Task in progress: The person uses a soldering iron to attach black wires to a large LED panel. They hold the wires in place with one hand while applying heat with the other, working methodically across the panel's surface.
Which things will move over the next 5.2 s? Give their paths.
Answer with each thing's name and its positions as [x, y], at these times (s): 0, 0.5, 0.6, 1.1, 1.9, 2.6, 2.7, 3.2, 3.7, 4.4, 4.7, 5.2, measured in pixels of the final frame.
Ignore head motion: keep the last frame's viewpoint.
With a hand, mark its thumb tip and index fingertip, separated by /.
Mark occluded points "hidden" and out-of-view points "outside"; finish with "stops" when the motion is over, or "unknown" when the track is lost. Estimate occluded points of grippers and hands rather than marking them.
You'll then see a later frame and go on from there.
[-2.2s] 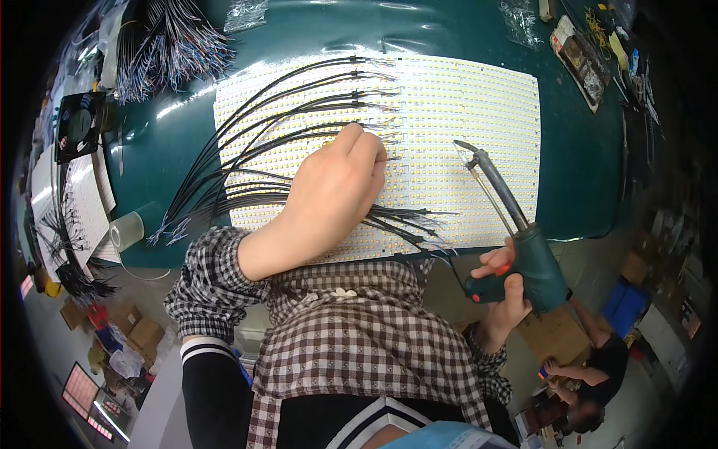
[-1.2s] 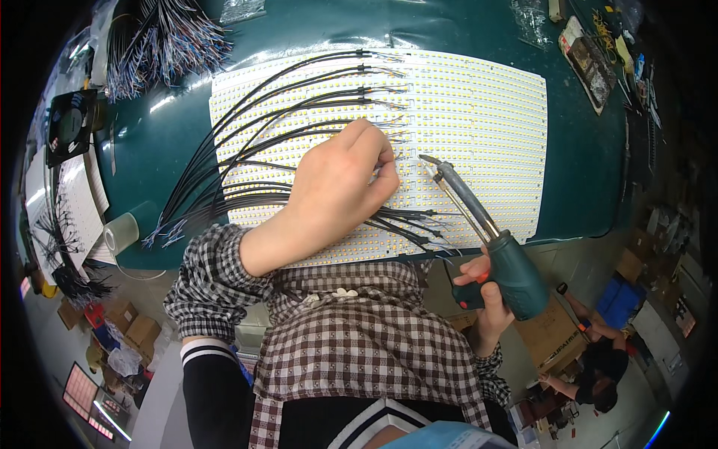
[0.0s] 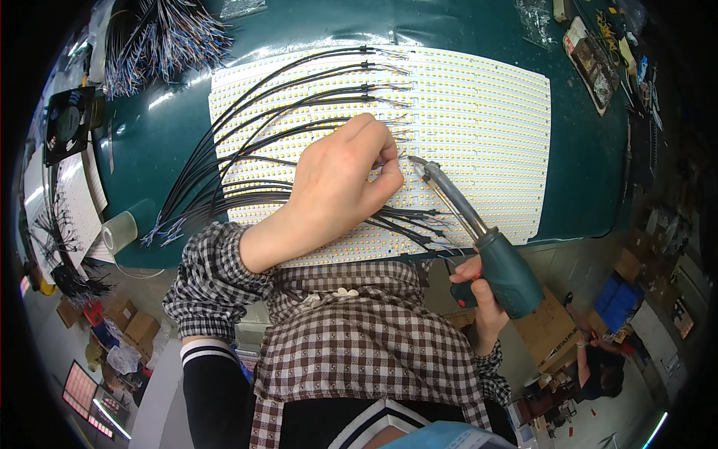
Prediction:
green soldering gun: [491, 242] [497, 243] [498, 243] [505, 244] [493, 241] [503, 241] [506, 241] [529, 248] [532, 250] [530, 253] [525, 250] [514, 254]
black wire: hidden hidden hidden hidden hidden hidden hidden [285, 188] [282, 181] [269, 185] stops
left hand: [387, 163]/[383, 156] [384, 162]/[381, 157] [384, 162]/[381, 157] [388, 156]/[384, 150] [391, 162]/[386, 153] [391, 162]/[386, 152] [392, 164]/[385, 155] [383, 213]/[379, 202] [375, 192]/[375, 185] [390, 173]/[389, 164] [385, 172]/[383, 166] [387, 175]/[383, 168]
right hand: [467, 281]/[470, 266] [475, 283]/[475, 259] [475, 284]/[476, 257] [487, 284]/[486, 246] [470, 280]/[472, 264] [486, 282]/[485, 242] [489, 283]/[487, 242] [515, 287]/[510, 244] [517, 291]/[513, 244] [514, 293]/[510, 247] [511, 291]/[506, 243] [500, 292]/[499, 246]

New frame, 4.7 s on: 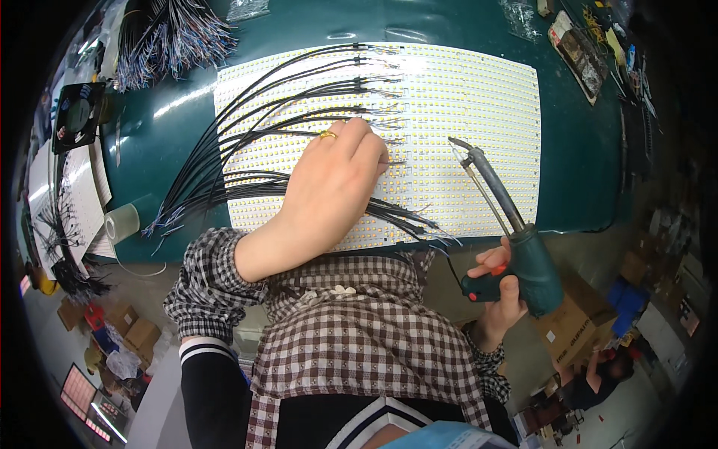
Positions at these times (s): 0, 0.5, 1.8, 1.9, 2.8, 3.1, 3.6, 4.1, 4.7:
green soldering gun: [524, 238] [513, 243] [489, 244] [491, 244] [490, 245] [486, 242] [492, 244] [509, 245] [522, 245]
black wire: hidden hidden hidden hidden hidden hidden hidden [276, 183] [257, 183]
right hand: [512, 279]/[505, 234] [500, 281]/[498, 237] [467, 282]/[468, 265] [474, 284]/[476, 243] [470, 283]/[467, 268] [471, 282]/[472, 246] [474, 283]/[469, 268] [492, 285]/[491, 243] [509, 283]/[504, 239]

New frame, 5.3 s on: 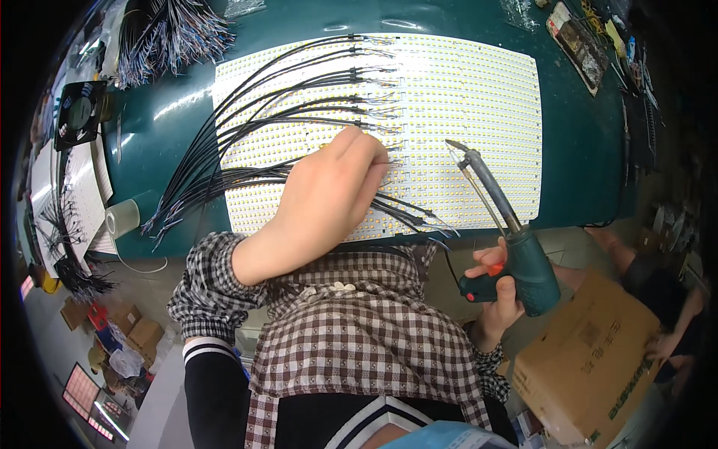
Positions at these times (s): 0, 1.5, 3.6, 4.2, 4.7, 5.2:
green soldering gun: [519, 239] [482, 248] [491, 249] [488, 248] [483, 245] [480, 243]
right hand: [506, 281]/[501, 235] [462, 288]/[461, 267] [475, 287]/[477, 245] [472, 285]/[472, 259] [465, 283]/[463, 271] [463, 281]/[463, 270]

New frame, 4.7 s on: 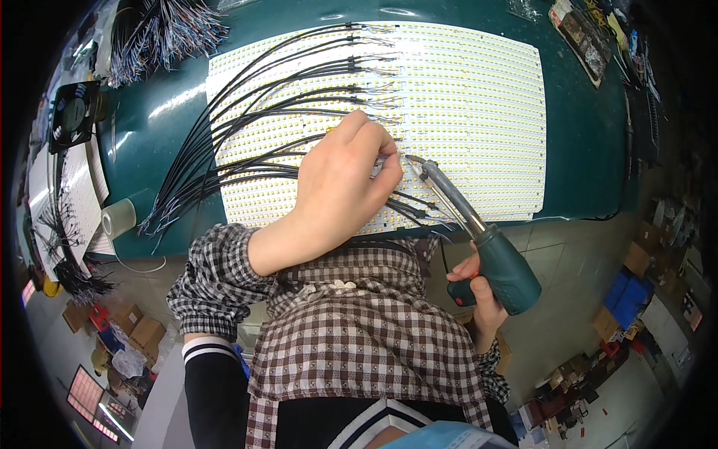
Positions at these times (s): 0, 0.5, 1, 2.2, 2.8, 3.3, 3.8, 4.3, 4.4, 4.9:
green soldering gun: [488, 239] [485, 237] [493, 239] [535, 239] [542, 237] [536, 241] [513, 251] [504, 252] [503, 252] [498, 247]
large white LED panel: [389, 117] [389, 117] [389, 117] [389, 117] [370, 117] stops
black wire: [267, 165] [267, 165] [267, 164] [250, 153] stops
black wire: hidden hidden hidden [270, 167] [266, 166] [248, 165] stops
right hand: [470, 278]/[468, 266] [467, 276]/[467, 265] [474, 279]/[470, 267] [521, 279]/[514, 234] [529, 280]/[522, 232] [520, 283]/[513, 235] [498, 291]/[495, 243] [488, 293]/[485, 247] [486, 293]/[484, 246] [483, 289]/[480, 242]

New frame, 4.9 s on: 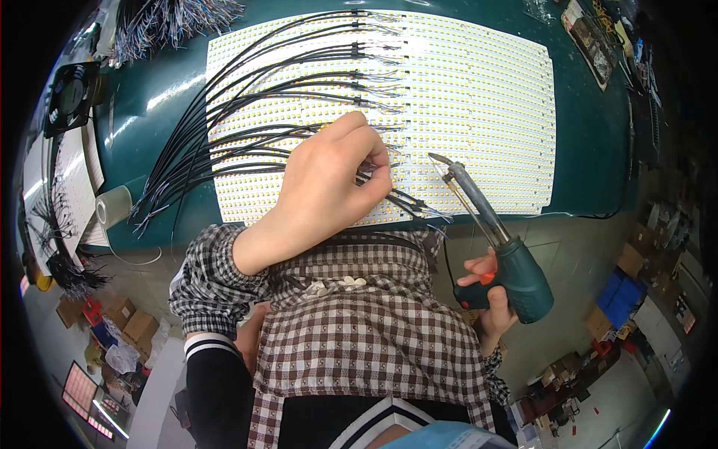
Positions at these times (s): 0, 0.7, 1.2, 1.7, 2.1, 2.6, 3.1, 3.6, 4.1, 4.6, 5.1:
green soldering gun: [510, 250] [489, 249] [487, 249] [497, 251] [505, 245] [505, 247] [495, 248] [490, 247] [498, 249] [513, 242] [517, 245]
right hand: [495, 291]/[491, 244] [470, 290]/[474, 248] [469, 290]/[470, 256] [480, 290]/[481, 245] [487, 287]/[488, 245] [489, 285]/[489, 239] [477, 289]/[481, 244] [470, 287]/[475, 246] [480, 289]/[484, 242] [496, 282]/[496, 236] [499, 284]/[494, 253]

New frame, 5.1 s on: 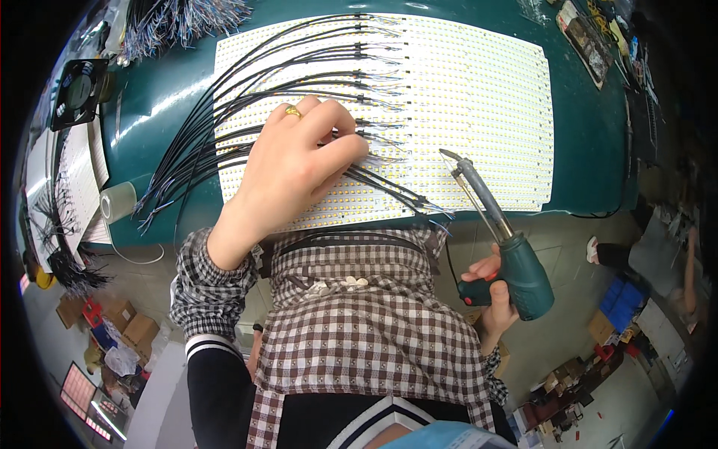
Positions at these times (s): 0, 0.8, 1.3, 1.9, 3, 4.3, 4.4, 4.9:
green soldering gun: [513, 246] [514, 244] [513, 245] [519, 254] [506, 258] [483, 256] [482, 256] [488, 257]
black wire: [245, 154] [236, 156] [234, 156] [269, 147] [271, 147] stops
left hand: [345, 157]/[357, 147] [337, 148]/[345, 136] [339, 150]/[352, 144] [380, 167]/[380, 161] stops
right hand: [496, 284]/[491, 255] [499, 284]/[496, 240] [497, 285]/[493, 241] [502, 292]/[501, 247] [487, 300]/[484, 259] [465, 291]/[463, 276] [465, 290]/[462, 277] [469, 294]/[475, 254]

